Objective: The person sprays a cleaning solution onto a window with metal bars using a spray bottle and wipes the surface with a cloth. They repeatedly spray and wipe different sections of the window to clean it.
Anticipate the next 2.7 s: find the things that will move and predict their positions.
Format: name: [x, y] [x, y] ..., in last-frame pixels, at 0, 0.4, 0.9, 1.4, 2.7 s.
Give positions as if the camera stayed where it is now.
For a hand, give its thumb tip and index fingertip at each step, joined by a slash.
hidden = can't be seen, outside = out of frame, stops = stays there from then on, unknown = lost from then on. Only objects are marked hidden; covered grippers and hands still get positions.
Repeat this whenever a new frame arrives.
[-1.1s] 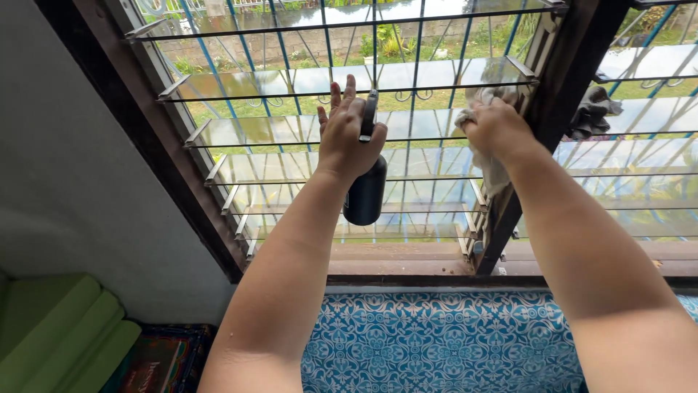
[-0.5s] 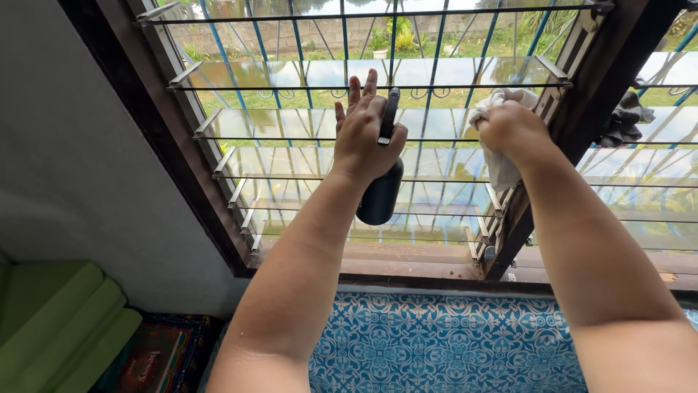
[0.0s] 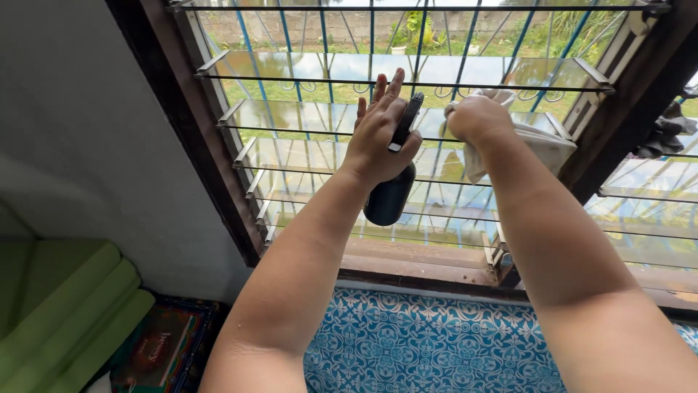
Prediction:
black spray bottle: [392, 183] [381, 196] [417, 214] [418, 213] [382, 202]
white cleaning cloth: [496, 129] [502, 131] [576, 162] [543, 139] [442, 125]
left hand: [414, 135]/[410, 119] [400, 154]/[396, 132] [437, 170]/[430, 149] [437, 165]/[427, 144] [394, 154]/[389, 135]
right hand: [453, 117]/[462, 116] [476, 115]/[482, 111] [593, 160]/[595, 142] [544, 106]/[564, 101] [402, 120]/[408, 95]

